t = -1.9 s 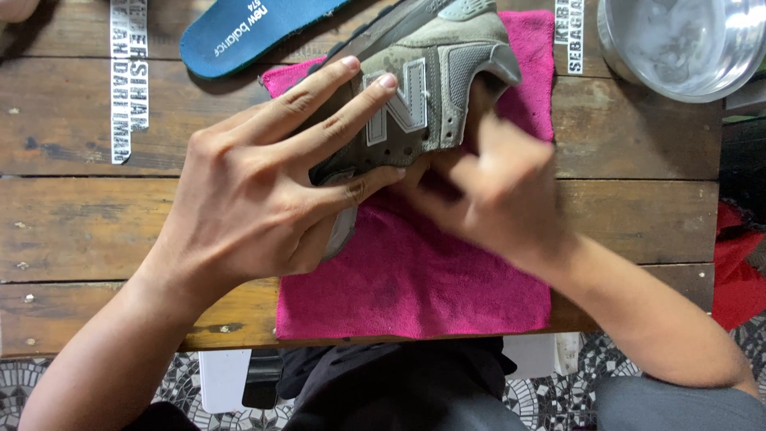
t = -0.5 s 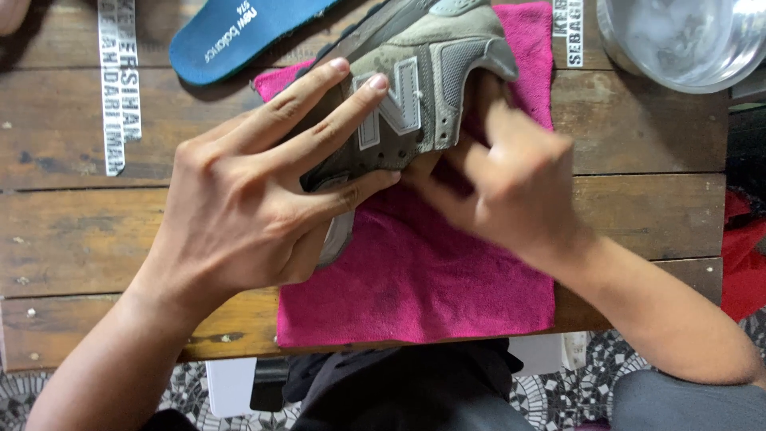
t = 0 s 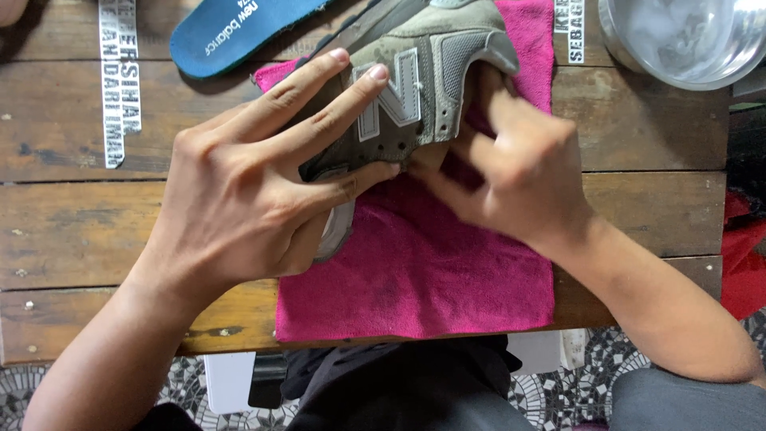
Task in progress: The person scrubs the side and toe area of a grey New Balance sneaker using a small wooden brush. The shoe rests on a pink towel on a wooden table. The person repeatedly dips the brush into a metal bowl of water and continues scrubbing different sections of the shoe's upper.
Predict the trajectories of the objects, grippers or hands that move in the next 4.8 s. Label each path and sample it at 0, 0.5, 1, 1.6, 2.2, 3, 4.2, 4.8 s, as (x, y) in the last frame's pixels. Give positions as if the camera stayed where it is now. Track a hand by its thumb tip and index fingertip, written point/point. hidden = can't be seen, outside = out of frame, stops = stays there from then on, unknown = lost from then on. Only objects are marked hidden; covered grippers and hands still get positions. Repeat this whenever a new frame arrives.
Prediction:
small wooden brush: (448, 140) (453, 138) (443, 144) (442, 147) (442, 138) (427, 137) (410, 166) (430, 152)
left hand: (332, 160)/(410, 173) (331, 160)/(413, 174) (350, 157)/(399, 189) (370, 155)/(386, 176) (338, 168)/(399, 155) (342, 162)/(389, 158) (318, 156)/(388, 165) (322, 161)/(386, 169)
right hand: (415, 152)/(456, 137) (414, 166)/(457, 139) (391, 168)/(455, 123) (397, 171)/(443, 106) (396, 173)/(467, 111) (382, 152)/(435, 117) (389, 199)/(405, 161) (404, 159)/(438, 164)

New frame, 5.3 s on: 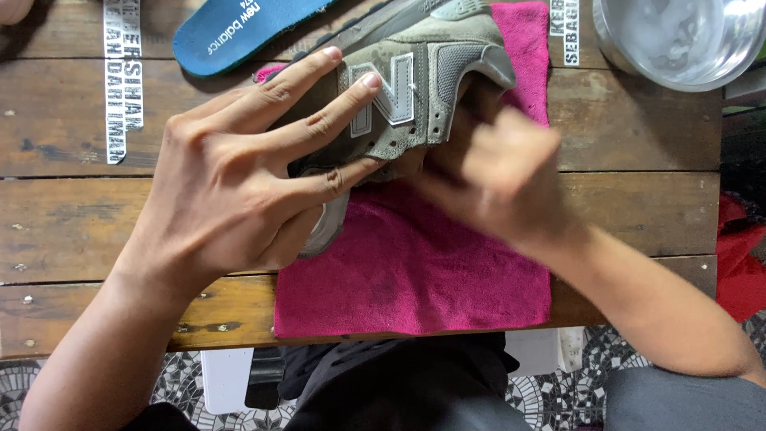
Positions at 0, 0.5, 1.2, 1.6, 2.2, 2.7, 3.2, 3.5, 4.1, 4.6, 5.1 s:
small wooden brush: (429, 152) (430, 157) (416, 160) (438, 145) (433, 156) (437, 146) (437, 147) (435, 153) (397, 177) (426, 160) (441, 149)
left hand: (313, 158)/(391, 169) (318, 155)/(391, 168) (306, 157)/(396, 165) (322, 156)/(403, 168) (320, 160)/(398, 169) (325, 159)/(399, 168) (330, 158)/(404, 167) (316, 159)/(402, 169) (318, 176)/(373, 184) (319, 172)/(393, 173) (319, 167)/(397, 171)
right hand: (406, 156)/(437, 164) (405, 182)/(422, 162) (391, 186)/(415, 165) (409, 152)/(445, 141) (409, 160)/(433, 163) (404, 150)/(440, 150) (402, 159)/(435, 142) (391, 171)/(443, 169) (359, 209)/(369, 178) (391, 170)/(449, 180) (407, 167)/(430, 153)

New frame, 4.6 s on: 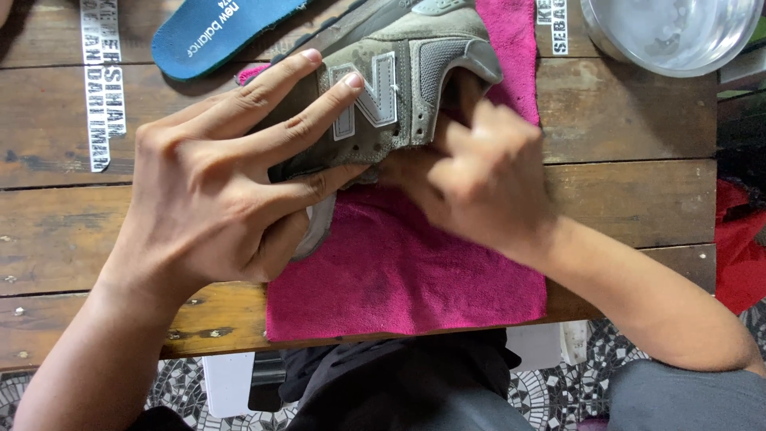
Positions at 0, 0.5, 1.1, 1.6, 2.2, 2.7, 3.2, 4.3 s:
small wooden brush: (413, 157) (427, 145) (419, 171) (421, 148) (402, 167) (418, 156) (425, 144) (429, 145)
right hand: (377, 168)/(437, 176) (393, 165)/(416, 149) (392, 190)/(413, 192) (389, 160)/(437, 169) (374, 191)/(376, 175) (383, 165)/(412, 168) (390, 166)/(414, 150) (399, 170)/(402, 159)

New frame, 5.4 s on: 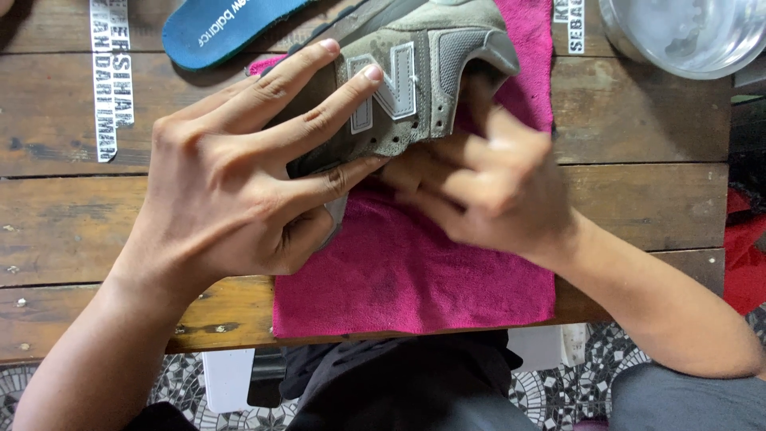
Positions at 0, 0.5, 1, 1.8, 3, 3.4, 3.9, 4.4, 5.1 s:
small wooden brush: (421, 158) (433, 141) (435, 142) (437, 143) (421, 163) (425, 158) (430, 156) (423, 173) (426, 160)
right hand: (394, 187)/(392, 165) (400, 152)/(441, 151) (405, 173)/(437, 157) (405, 159)/(439, 153) (385, 165)/(412, 176) (388, 173)/(427, 176) (400, 175)/(400, 165) (414, 198)/(412, 189) (392, 167)/(438, 176)

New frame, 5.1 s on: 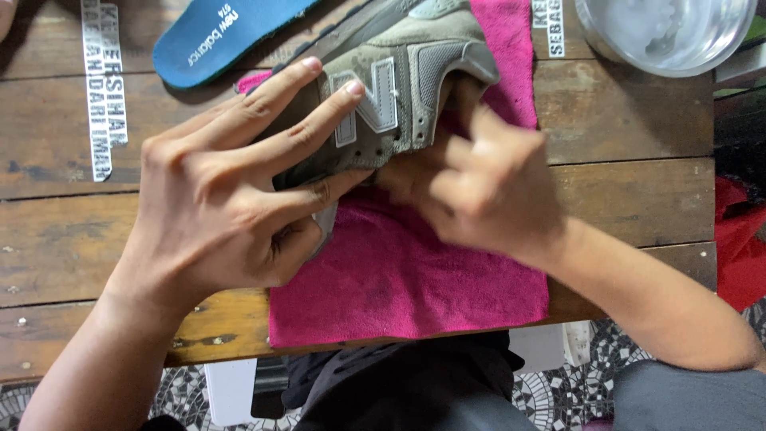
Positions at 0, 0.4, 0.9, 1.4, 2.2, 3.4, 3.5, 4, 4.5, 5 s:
grey New Balance sneaker: (366, 109) (366, 112) (367, 109) (367, 108) (363, 108) (391, 152) (393, 156) (391, 156) (375, 164) (375, 159)
small wooden brush: (414, 168) (415, 170) (402, 183) (401, 174) (552, 122) (442, 189) (451, 187) (444, 189) (434, 200) (431, 187)
left hand: (302, 182)/(380, 176) (305, 180)/(378, 176) (302, 187)/(366, 180) (305, 183)/(375, 176) (298, 189)/(369, 176) (418, 188)/(400, 199) (444, 230)/(428, 160) (432, 195)/(454, 120) (432, 198)/(454, 120) (432, 191)/(449, 113)
right hand: (381, 176)/(427, 183) (387, 189)/(400, 179) (380, 210)/(392, 197) (381, 188)/(395, 178) (519, 196)/(562, 133) (410, 214)/(450, 198) (408, 232)/(431, 183) (413, 228)/(429, 188) (400, 246)/(431, 210) (405, 216)/(414, 184)

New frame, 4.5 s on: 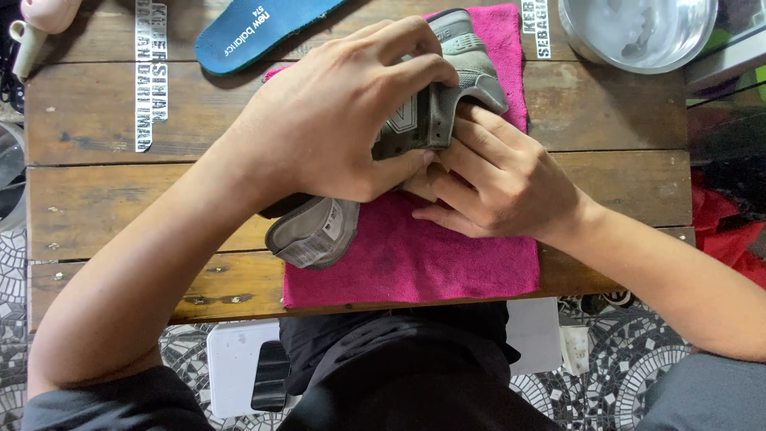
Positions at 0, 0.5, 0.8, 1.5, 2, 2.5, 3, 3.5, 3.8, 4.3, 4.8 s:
grey New Balance sneaker: (385, 125) (385, 119) (385, 116) (390, 119) (394, 113) stops
small wooden brush: (434, 165) (432, 155) (430, 160) (433, 159) (439, 157) (425, 171) (426, 172) (423, 174) (408, 188) (416, 178) (419, 178)
right hand: (405, 206)/(433, 176) (409, 182)/(418, 152) (408, 172)/(421, 167) (399, 184)/(425, 176) (403, 176)/(431, 162) (397, 200)/(418, 164) (407, 193)/(422, 171) (401, 195)/(421, 172) (390, 220)/(407, 190) (392, 201)/(423, 178) (398, 198)/(428, 184)

